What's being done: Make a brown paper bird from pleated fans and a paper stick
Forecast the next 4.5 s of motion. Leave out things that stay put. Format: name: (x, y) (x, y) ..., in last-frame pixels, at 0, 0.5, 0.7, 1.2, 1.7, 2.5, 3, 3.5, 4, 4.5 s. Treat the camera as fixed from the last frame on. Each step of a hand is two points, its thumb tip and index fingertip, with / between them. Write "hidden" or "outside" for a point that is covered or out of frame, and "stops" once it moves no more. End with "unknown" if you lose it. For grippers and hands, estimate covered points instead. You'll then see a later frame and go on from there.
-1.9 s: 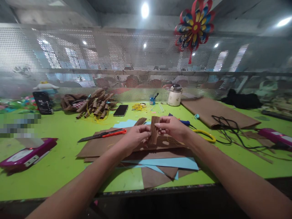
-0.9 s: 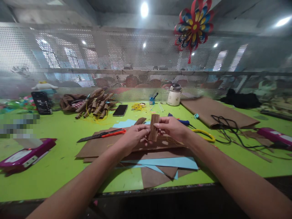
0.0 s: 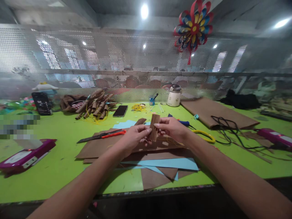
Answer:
left hand: (155, 130)/(152, 134) (153, 128)/(154, 133) (154, 128)/(154, 134) (150, 124)/(155, 132) (152, 126)/(157, 134) (156, 134)/(156, 137) (156, 133)/(155, 138) (156, 133)/(156, 138) (161, 133)/(162, 136) (160, 132)/(161, 137)

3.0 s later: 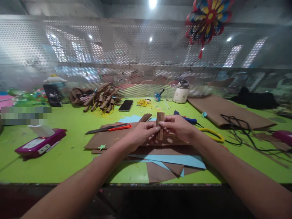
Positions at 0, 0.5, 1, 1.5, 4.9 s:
pleated brown paper piece: (160, 125) (160, 126) (163, 122) (164, 119) (158, 125)
left hand: (163, 128)/(161, 133) (163, 128)/(161, 133) (168, 128)/(168, 132) (167, 127)/(167, 133) (162, 121)/(162, 126)
right hand: (160, 124)/(158, 125) (160, 125)/(158, 127) (162, 124)/(161, 125) (162, 123)/(162, 124) (141, 108)/(138, 104)

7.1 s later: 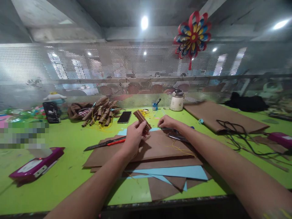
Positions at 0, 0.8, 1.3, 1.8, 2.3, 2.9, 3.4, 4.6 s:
pleated brown paper piece: (142, 120) (144, 121) (144, 121) (148, 123) (157, 132) (163, 131) (166, 128) (161, 134)
left hand: (148, 122)/(148, 125) (149, 123)/(149, 127) (150, 123)/(149, 128) (154, 127)/(154, 130) (163, 136)/(165, 139) (165, 140)/(165, 145) (172, 137)/(171, 139) (161, 133)/(163, 137)
right hand: (157, 126)/(157, 125) (159, 126)/(158, 126) (161, 128)/(158, 128) (164, 114)/(164, 118) (158, 133)/(159, 138) (161, 132)/(163, 137) (164, 129)/(166, 133) (163, 132)/(162, 135)

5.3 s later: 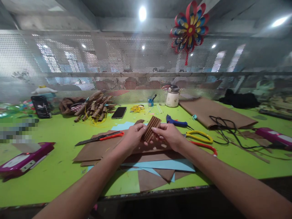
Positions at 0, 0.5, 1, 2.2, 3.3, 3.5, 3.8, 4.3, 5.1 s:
pleated brown paper piece: (151, 129) (151, 129) (151, 129) (151, 128) (152, 125) (152, 124) (151, 122) (150, 123) (155, 122)
left hand: (151, 127)/(151, 131) (150, 127)/(149, 130) (150, 126)/(149, 131) (145, 124)/(144, 128) (148, 125)/(146, 128) (148, 125)/(147, 127) (147, 124)/(145, 122) (141, 117)/(145, 117) (149, 124)/(150, 123)
right hand: (152, 129)/(153, 133) (152, 128)/(153, 132) (152, 128)/(153, 133) (151, 130)/(153, 134) (155, 126)/(154, 125) (155, 125)/(157, 128) (158, 125)/(156, 125) (161, 125)/(154, 124) (163, 122)/(159, 120)

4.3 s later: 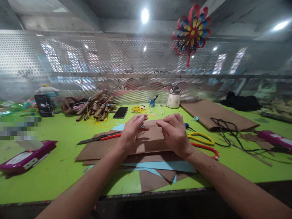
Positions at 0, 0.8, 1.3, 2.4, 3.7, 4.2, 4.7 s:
left hand: (143, 117)/(148, 117) (151, 124)/(152, 123) (151, 124)/(152, 122) (148, 124)/(148, 129) (147, 122)/(146, 120) (151, 121)/(156, 128) (149, 125)/(146, 127)
right hand: (163, 126)/(156, 124) (165, 122)/(161, 120) (166, 121)/(164, 119) (163, 121)/(162, 116) (161, 122)/(161, 122) (160, 128)/(155, 123) (162, 130)/(158, 117)

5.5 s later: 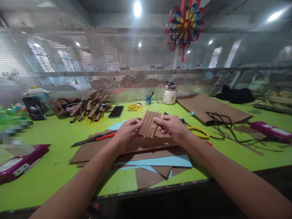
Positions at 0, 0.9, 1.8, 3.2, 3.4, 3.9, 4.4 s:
pleated brown paper piece: (149, 124) (156, 117) (149, 119) (147, 120) (147, 119) (141, 117) (134, 115)
left hand: (144, 124)/(140, 126) (148, 124)/(146, 132) (142, 121)/(145, 123) (143, 121)/(145, 119) (142, 120)/(144, 118) (135, 117)/(138, 115) (127, 115)/(130, 116)
right hand: (154, 119)/(158, 125) (160, 112)/(161, 118) (155, 118)/(156, 123) (153, 120)/(155, 126) (153, 120)/(156, 126) (168, 120)/(168, 122) (196, 140)/(183, 130)

